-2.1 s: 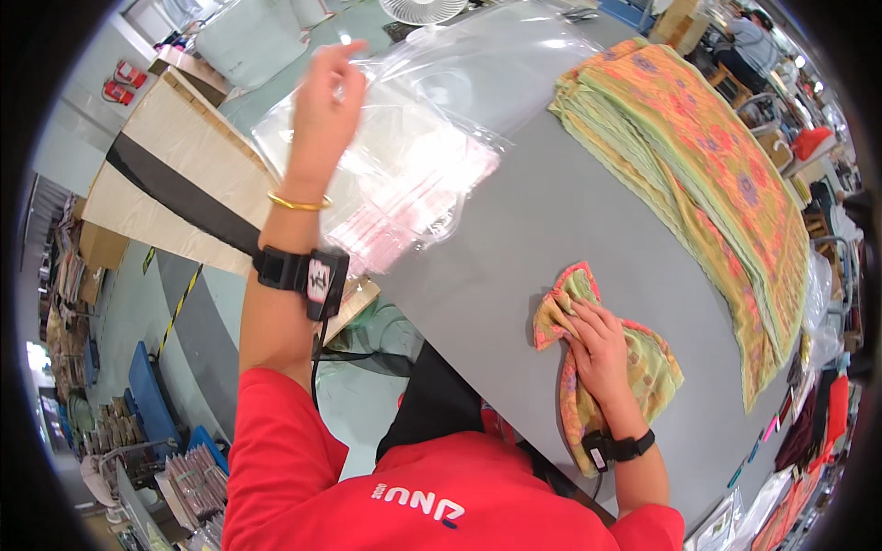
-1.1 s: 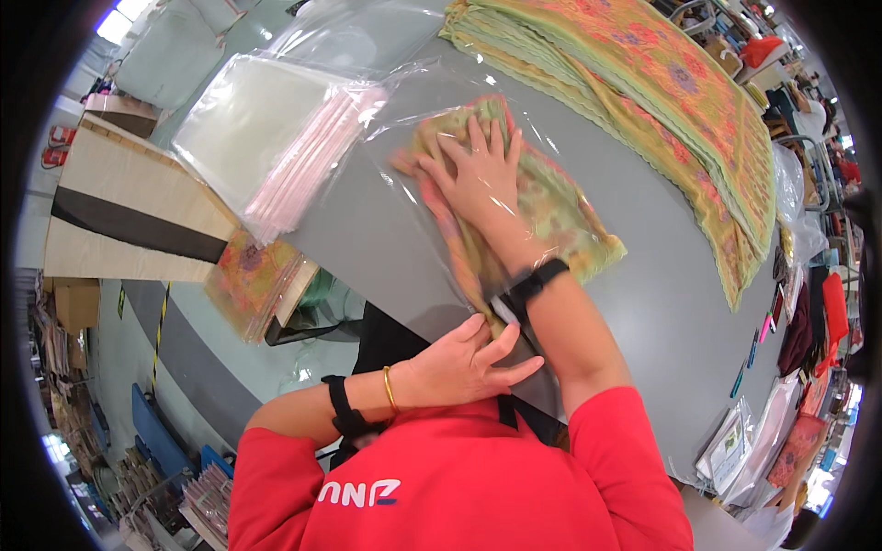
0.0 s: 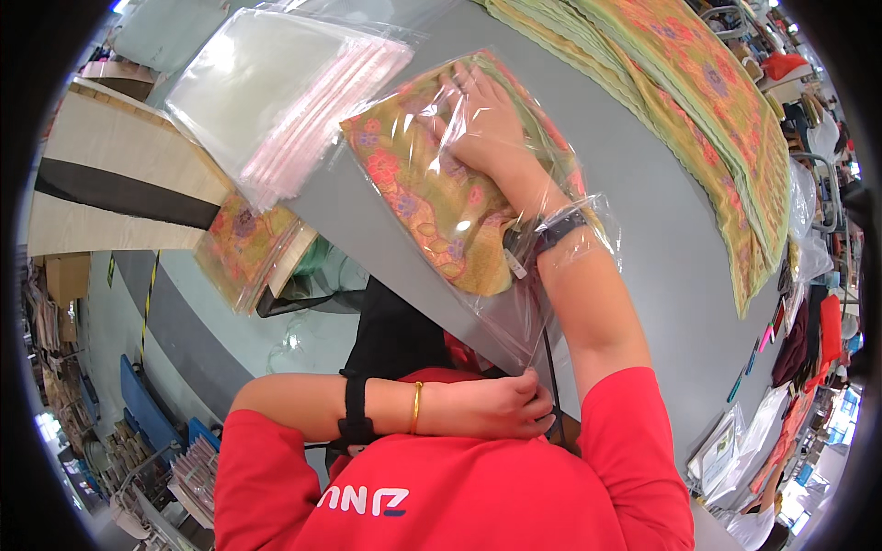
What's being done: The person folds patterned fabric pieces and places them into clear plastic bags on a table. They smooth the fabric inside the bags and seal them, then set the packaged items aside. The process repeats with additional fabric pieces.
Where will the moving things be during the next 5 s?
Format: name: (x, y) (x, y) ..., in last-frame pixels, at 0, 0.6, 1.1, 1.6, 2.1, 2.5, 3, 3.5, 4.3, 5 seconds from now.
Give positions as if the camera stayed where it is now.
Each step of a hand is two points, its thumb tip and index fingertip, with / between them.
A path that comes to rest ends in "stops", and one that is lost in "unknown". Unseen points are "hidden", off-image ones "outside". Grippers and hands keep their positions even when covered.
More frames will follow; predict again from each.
green and orange floral scarf: (455, 172) (481, 179) (491, 187) (510, 151) (516, 138) (529, 147) (528, 164) (526, 183) (514, 186) (519, 264)
clear plastic bag: (469, 193) (491, 200) (505, 211) (531, 178) (544, 180) (542, 195) (535, 196) (521, 226) (514, 189) (519, 264)
left hand: (516, 417)/(543, 410) (444, 156)/(464, 112) (457, 156)/(480, 108) (496, 214)/(532, 183) (487, 216)/(522, 178) (531, 235)/(561, 198) unknown
right hand: (428, 126)/(444, 79) (431, 147)/(466, 92) (540, 282)/(589, 226) (531, 311)/(526, 278) (514, 291)/(505, 276) (542, 348)/(531, 338) (526, 343)/(520, 347) (701, 439)/(710, 421) (609, 265)/(619, 243) (629, 209)/(652, 186)

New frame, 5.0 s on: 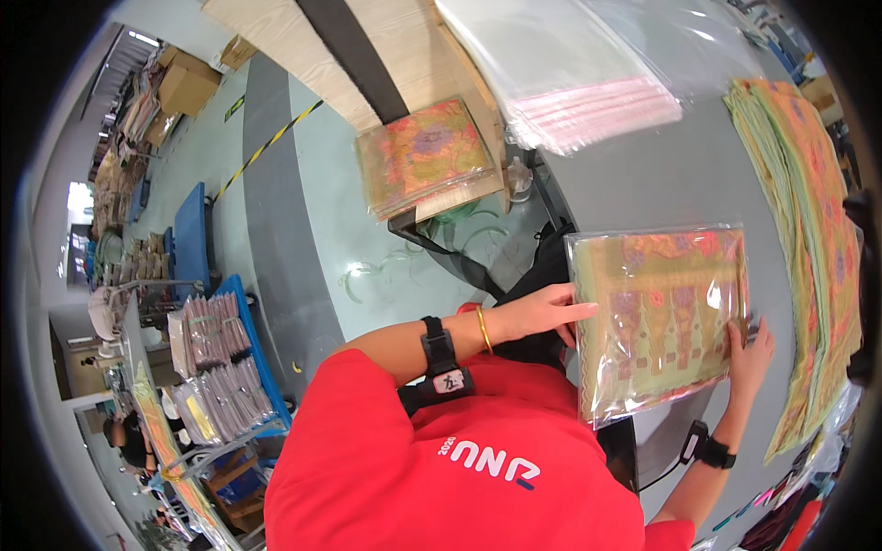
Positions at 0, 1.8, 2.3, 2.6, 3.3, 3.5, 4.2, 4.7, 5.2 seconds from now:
green and orange floral scarf: (659, 320) (428, 143) (426, 143) hidden hidden hidden (439, 170) stops
clear plastic bag: (659, 320) (428, 143) (426, 143) hidden hidden hidden (439, 170) stops
green and orange floral scarf: (820, 220) (820, 220) (820, 220) (820, 220) (833, 251) (839, 260) (807, 263) (736, 331) (699, 384)
left hand: (592, 305)/(600, 309) (389, 163)/(370, 152) (424, 152)/(422, 131) (576, 68)/(581, 63) (721, 50)/(714, 51) (723, 37)/(715, 37) (639, 45)/(653, 49) (535, 102)/(529, 101) (469, 52)/(476, 49)
right hand: (742, 326)/(764, 319) (677, 270)/(677, 269) (678, 302)/(679, 301) (736, 388)/(737, 392) (742, 358)/(751, 359) (768, 253)/(785, 248) (775, 466)/(783, 461) (658, 535)/(663, 534) outside

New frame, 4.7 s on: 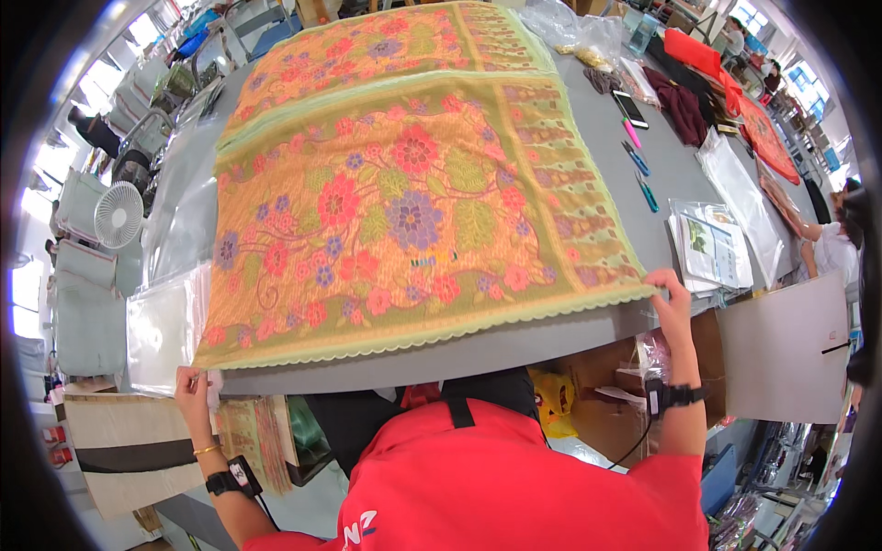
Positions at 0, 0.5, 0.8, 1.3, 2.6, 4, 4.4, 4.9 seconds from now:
green and orange floral scarf: (400, 220) (425, 283) (400, 278) (399, 281) (400, 271) (396, 274) (370, 269) (332, 288)
left hand: (202, 372)/(201, 375) (164, 404)/(163, 396) (184, 290)/(183, 287) (229, 261)/(213, 247) (216, 286)/(220, 274) (225, 344)/(218, 334) (246, 349)/(227, 333) (245, 361)/(237, 364)
right hand: (648, 291)/(647, 285) (678, 294)/(670, 304) (642, 193)/(637, 200) (623, 176)/(634, 171) (621, 190)/(622, 169) (665, 253)/(668, 233) (610, 216)/(607, 186) (246, 248)/(238, 237)

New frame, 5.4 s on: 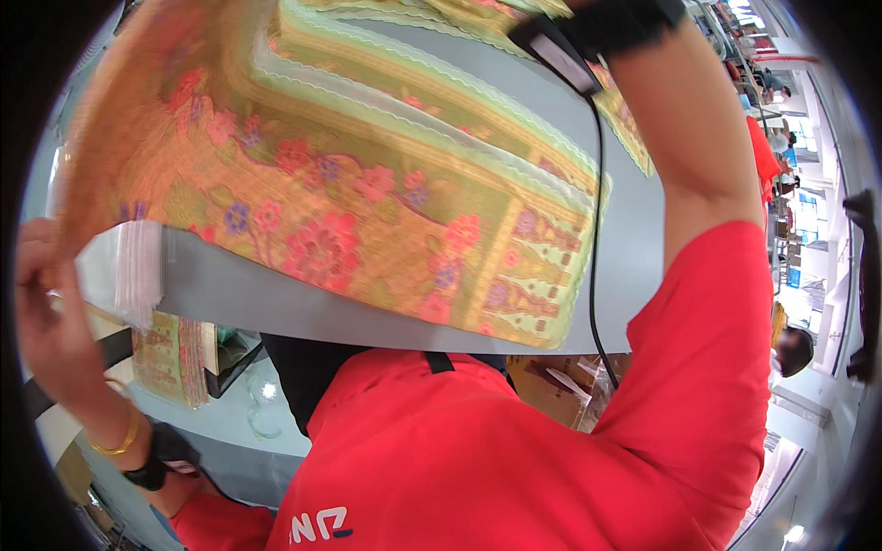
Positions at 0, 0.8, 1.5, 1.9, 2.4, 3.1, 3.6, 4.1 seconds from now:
green and orange floral scarf: (345, 193) (424, 205) (350, 173) (370, 191) (404, 246) (425, 217) (429, 220) (417, 211)
clear plastic bag: hidden hidden hidden hidden hidden hidden (108, 227) (111, 209)
left hand: (94, 256)/(88, 253) (388, 267)/(378, 244) (155, 193)/(144, 202) (344, 328)/(342, 319) (319, 370)/(327, 353) (346, 184)/(345, 132) (344, 280)/(333, 255) (124, 216)/(116, 218)
right hand: outside (526, 86)/(521, 79) outside (507, 164)/(492, 153) (527, 276)/(517, 266) (532, 189)/(545, 146) (416, 224)/(394, 155) (374, 218)/(362, 197)

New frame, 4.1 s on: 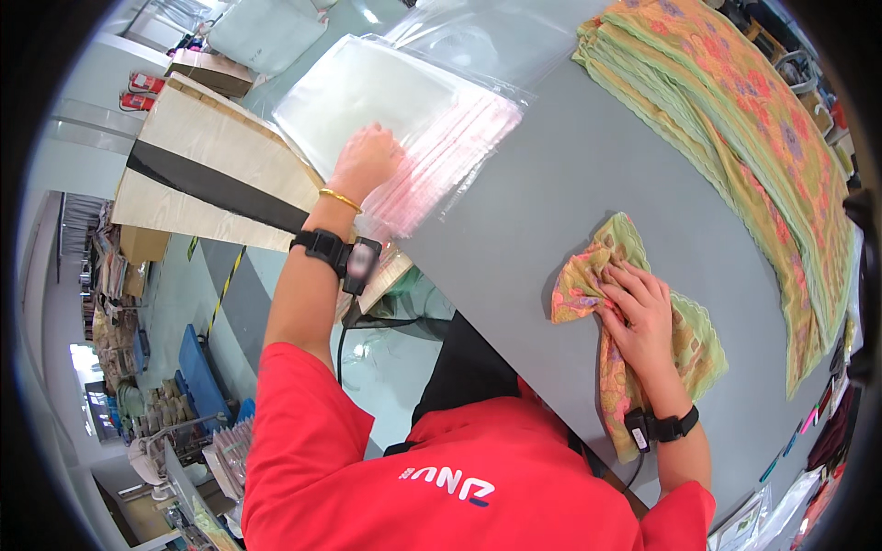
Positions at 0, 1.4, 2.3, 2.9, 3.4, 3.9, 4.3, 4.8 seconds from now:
green and orange floral scarf: (634, 324) (627, 268) (584, 266) (605, 257) stops
clear plastic bag: (397, 131) (632, 260) (587, 259) (606, 254) (597, 246) stops
gray-purple cloth sleeve: hidden hidden hidden hidden (837, 357) (845, 367) (750, 444) (699, 414)
left hand: (403, 145)/(391, 140) (586, 435)/(630, 406) (563, 469)/(604, 439) (563, 426)/(584, 407) (515, 393)/(547, 396) (537, 404)/(569, 403) (811, 406)/(830, 380) (757, 396)/(764, 395)
right hand: (603, 307)/(607, 286) (595, 238)/(609, 207) (545, 282)/(567, 217) (615, 363)/(626, 328) (815, 361)/(820, 357) (855, 377)/(858, 370) (834, 421)/(834, 420) (706, 395)/(697, 387)

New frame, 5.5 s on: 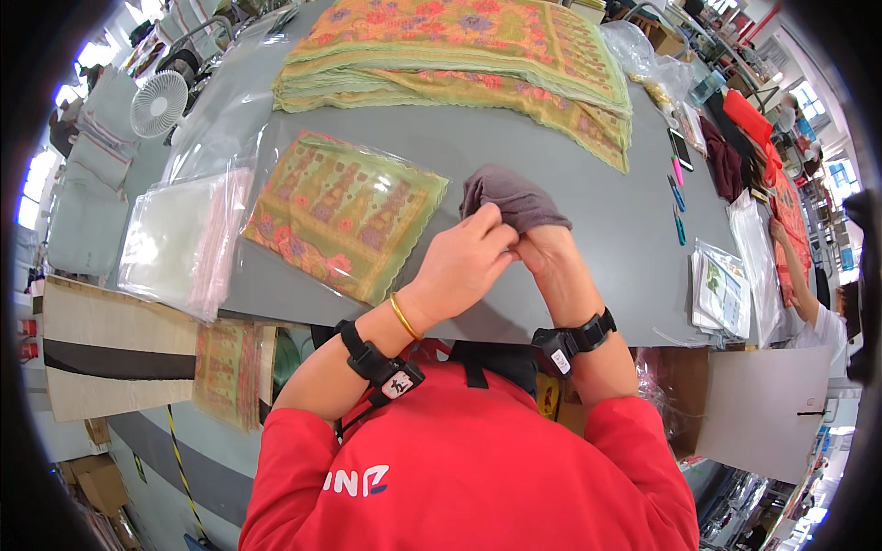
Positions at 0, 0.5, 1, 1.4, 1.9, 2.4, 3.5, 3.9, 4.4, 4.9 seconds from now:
gray-purple cloth sleeve: (513, 197) (509, 202) (503, 194) (516, 209) (527, 164) (521, 195) (496, 270) (500, 269) (498, 249) (484, 239)
left hand: (510, 258)/(506, 237) (492, 220)/(485, 214) (547, 272)/(538, 266) (577, 275)/(568, 266) (503, 237)/(513, 206) (489, 304)/(491, 299) (381, 245)/(376, 247) stops
right hand: (491, 184)/(486, 187) (479, 194)/(484, 195) (478, 169)/(474, 174) (468, 127)/(458, 145) (558, 94)/(524, 72) (459, 116)/(452, 140) (423, 268)/(407, 247) (427, 264)/(411, 241) (426, 234)/(420, 227) (411, 234)/(407, 228)

